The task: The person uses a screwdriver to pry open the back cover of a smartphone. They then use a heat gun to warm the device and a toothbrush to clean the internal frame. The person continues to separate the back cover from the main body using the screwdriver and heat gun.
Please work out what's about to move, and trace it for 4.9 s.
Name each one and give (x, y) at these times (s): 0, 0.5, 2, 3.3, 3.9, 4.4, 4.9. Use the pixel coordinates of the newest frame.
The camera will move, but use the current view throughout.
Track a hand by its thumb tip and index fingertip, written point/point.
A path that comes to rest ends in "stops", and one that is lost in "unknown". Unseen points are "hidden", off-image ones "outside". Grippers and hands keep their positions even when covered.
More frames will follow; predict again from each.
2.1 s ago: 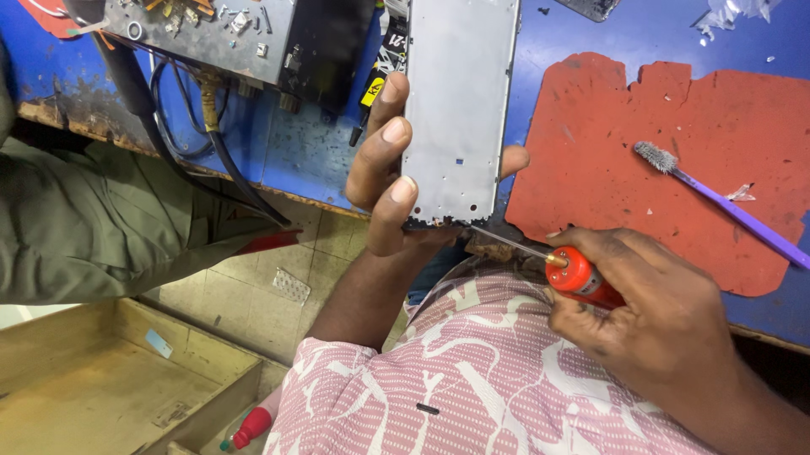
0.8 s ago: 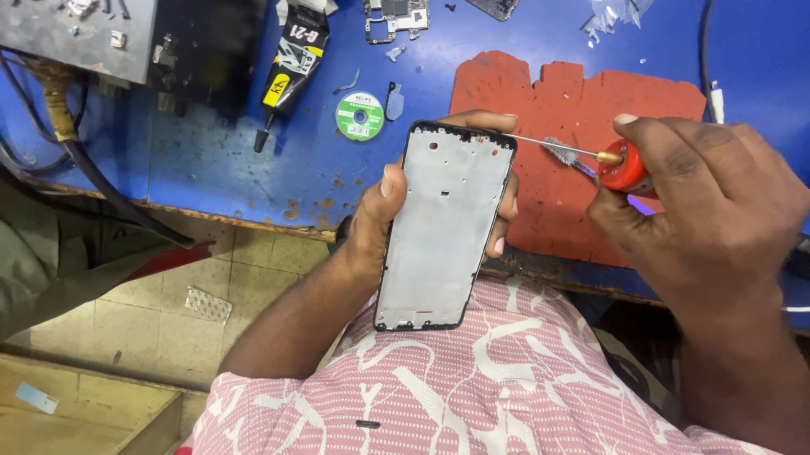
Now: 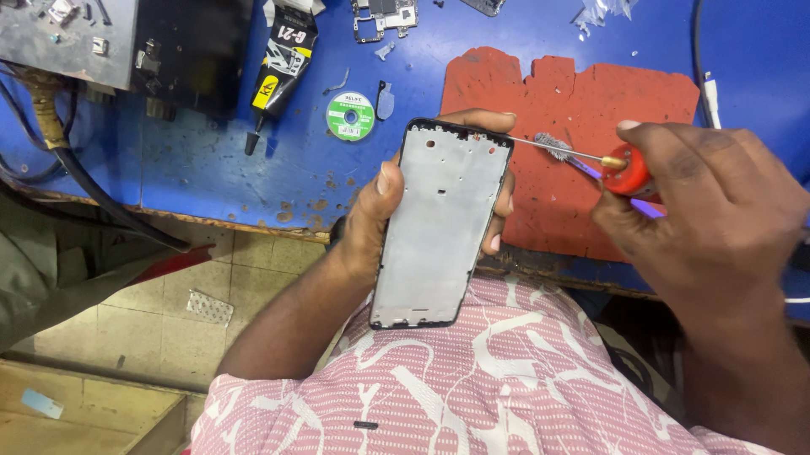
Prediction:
phone body frame with silver inner plate: (439, 222) (414, 229) (403, 222) (408, 208) (418, 169) (314, 123) (346, 137)
black phone screen panel with flex cable: (483, 6) (483, 6) (483, 6) (483, 6) (483, 6) (483, 6) outside
red electric screwdriver: (629, 172) (673, 159) (667, 177) (593, 202) (533, 224) (680, 107) (699, 124)
left hand: (375, 169)/(500, 133) (435, 152)/(518, 174) (435, 140)/(502, 190) (422, 134)/(492, 170) (397, 84)/(470, 112) (241, 172)/(246, 25) (292, 188)/(264, 56)
right hand: (627, 169)/(640, 140) (669, 173)/(655, 127) (644, 181)/(629, 143) (559, 220)/(540, 176) (500, 248)/(491, 199) (643, 109)/(689, 55) unknown

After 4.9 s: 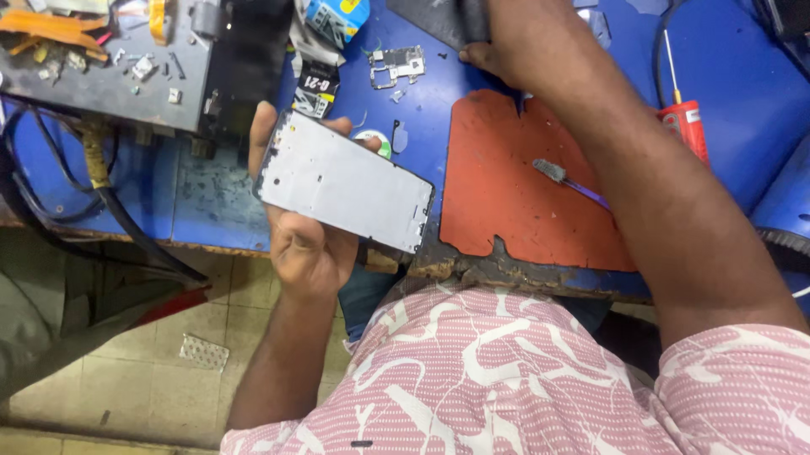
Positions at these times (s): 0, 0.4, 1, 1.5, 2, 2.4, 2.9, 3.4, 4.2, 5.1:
phone body frame with silver inner plate: (344, 181) (358, 168) (371, 161) (329, 154) (336, 151) (339, 152) (357, 161) (380, 167) (358, 167) (402, 184)
black phone screen panel with flex cable: (487, 49) (548, 41) (423, 210) (420, 209) (419, 201) (420, 203) (396, 207) (357, 188) (277, 206) (349, 209)
left hand: (298, 234)/(266, 113) (314, 226)/(282, 101) (346, 226)/(307, 92) (286, 213)/(251, 90) (305, 204)/(260, 90) (306, 188)/(271, 91) (344, 206)/(297, 100) (392, 223)/(341, 107) (383, 242)/(344, 114) (367, 157)/(378, 109)

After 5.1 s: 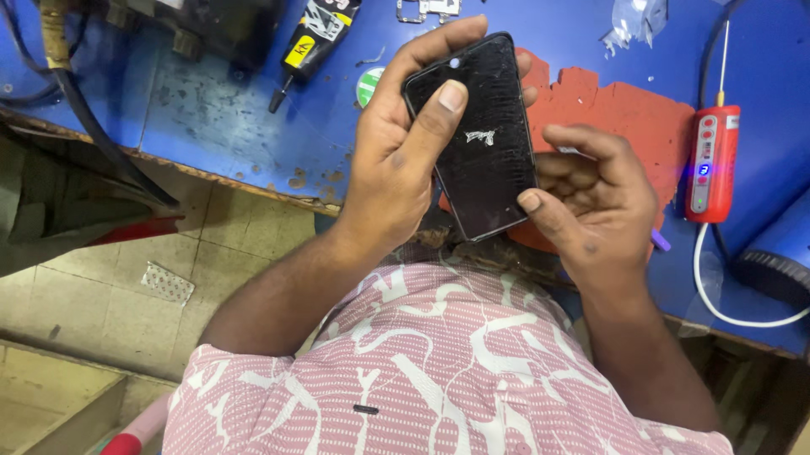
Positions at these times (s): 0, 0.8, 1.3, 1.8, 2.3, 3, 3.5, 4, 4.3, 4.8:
phone body frame with silver inner plate: (470, 136) (572, 118) (495, 93) (450, 110) (489, 63) (521, 55) (520, 52) (517, 54) (517, 56) (508, 60)
black phone screen panel with flex cable: (472, 136) (575, 119) (495, 93) (450, 110) (489, 63) (525, 60) (524, 57) (520, 59) (519, 59) (511, 65)
blue heat gun: (778, 257) (778, 257) (778, 257) (799, 221) (766, 238) (717, 261) (715, 232) (695, 254) (704, 250) (724, 217)
left hand: (457, 92)/(473, 41) (533, 173)/(538, 119) (484, 136)/(486, 67) (439, 94)/(425, 50) (457, 69)/outside (490, 97)/(484, 43) (488, 93)/(496, 39) (476, 83)/(484, 34) (473, 85)/(479, 30) (476, 96)/(476, 34)
right hand: (525, 192)/(551, 139) (572, 180)/(600, 145) (781, 232)/outside (769, 252)/outside unknown

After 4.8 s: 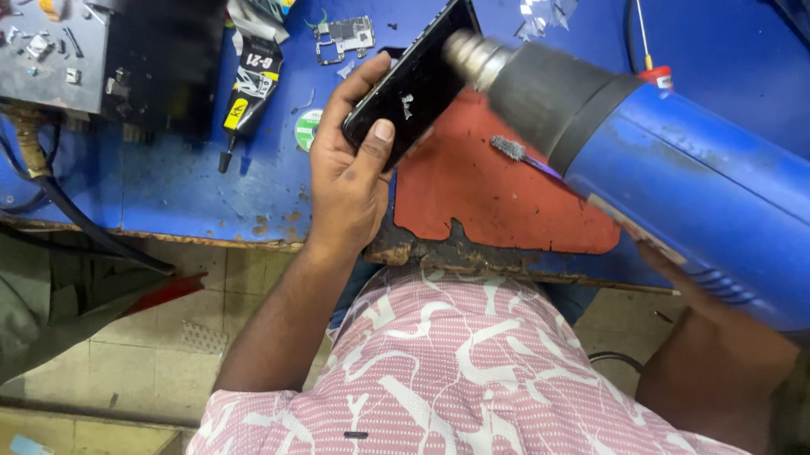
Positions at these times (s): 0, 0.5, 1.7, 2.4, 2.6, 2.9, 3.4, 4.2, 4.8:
blue heat gun: (677, 177) (672, 176) (670, 171) (659, 205) (656, 219) (665, 171) (655, 180) (655, 201) (670, 168)
left hand: (388, 121)/(380, 66) (388, 117)/(383, 70) (385, 118)/(380, 71) (378, 117)/(371, 69) (370, 117)/(363, 69) (374, 122)/(364, 73) (385, 120)/(375, 72) (368, 112)/(354, 59) (386, 127)/(370, 76)
right hand: (680, 216)/(722, 184) (678, 214)/(719, 183) (661, 198)/(702, 168) (654, 199)/(694, 171) (653, 199)/(694, 172) (657, 198)/(698, 171) (656, 200)/(695, 175) (646, 205)/(685, 181) (653, 208)/(695, 187)

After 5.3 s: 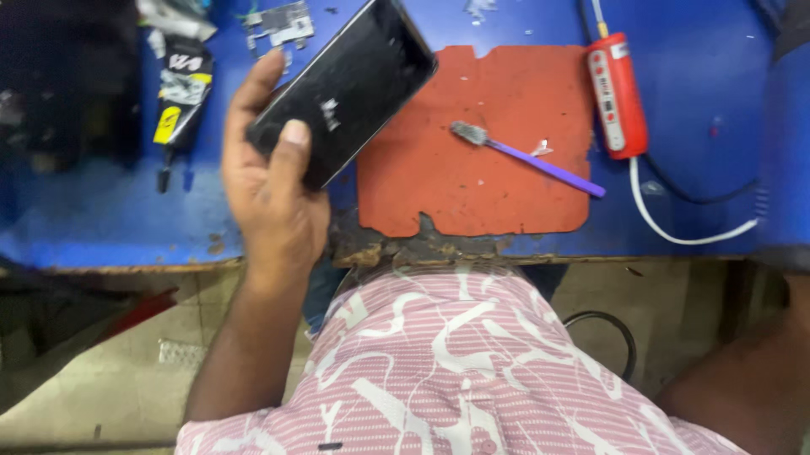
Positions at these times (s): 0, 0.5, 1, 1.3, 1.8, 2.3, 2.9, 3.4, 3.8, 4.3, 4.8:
phone body frame with silver inner plate: (343, 94) (362, 120) (410, 120) (405, 133) (466, 161) (428, 179) (433, 185) (432, 188) (430, 183) (426, 180) (422, 179)
black phone screen panel with flex cable: (343, 94) (362, 120) (410, 120) (405, 133) (466, 161) (428, 179) (433, 185) (432, 188) (430, 183) (426, 180) (422, 179)
red electric screwdriver: (616, 97) (616, 97) (608, 68) (687, 61) (584, 135) (571, 139) (531, 173) (524, 181) (516, 185) (511, 187) (529, 172)
blue heat gun: (787, 139) (764, 126) (668, 179) stops
left hand: (300, 123)/(274, 69) (312, 130)/(290, 84) (353, 145)/(341, 103) (359, 171)/(340, 121) (411, 216)/(420, 155) (419, 176)/(432, 147) (422, 179)/(427, 156) (423, 182)/(424, 161) (421, 178)/(426, 150) (421, 176)/(422, 134) (420, 177)/(414, 127)
right hand: (712, 187)/(763, 169) (754, 197)/(801, 149) (597, 98)/(654, 35) (637, 109)/(671, 64) (523, 139)/(567, 90) (517, 167)/(545, 115) (503, 174)/(517, 142) (489, 187)/(507, 148) (484, 188)/(504, 153) (480, 190)/(500, 158) (497, 177)/(514, 145)

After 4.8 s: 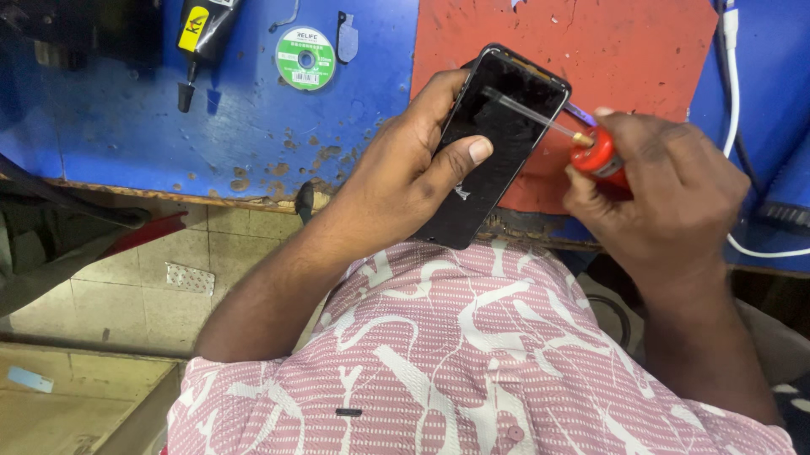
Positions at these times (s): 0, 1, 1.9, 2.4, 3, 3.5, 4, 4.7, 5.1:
phone body frame with silver inner plate: (490, 147) (487, 145) (479, 146) (477, 147) (455, 133) (453, 137) (456, 130) (444, 125) (444, 125)
black phone screen panel with flex cable: (490, 147) (487, 145) (479, 146) (477, 147) (455, 133) (453, 137) (456, 130) (444, 125) (444, 125)
red electric screwdriver: (600, 154) (611, 154) (604, 161) (605, 165) (627, 205) (697, 144) (652, 164) (542, 289) (635, 235)
left hand: (489, 145)/(490, 84) (482, 145)/(489, 88) (480, 142)/(483, 80) (476, 142)/(480, 86) (462, 127)/(454, 31) (468, 127)/(467, 42) (473, 102)/(466, 44) (384, 224)/(384, 205) (182, 142)/(200, 107)
right hand: (574, 155)/(606, 121) (594, 155)/(623, 118) (578, 158)/(614, 123) (576, 160)/(612, 129) (626, 183)/(605, 147) (788, 99)/(707, 57) (618, 183)/(637, 119) (541, 323)/(515, 256) (580, 255)/(606, 194)

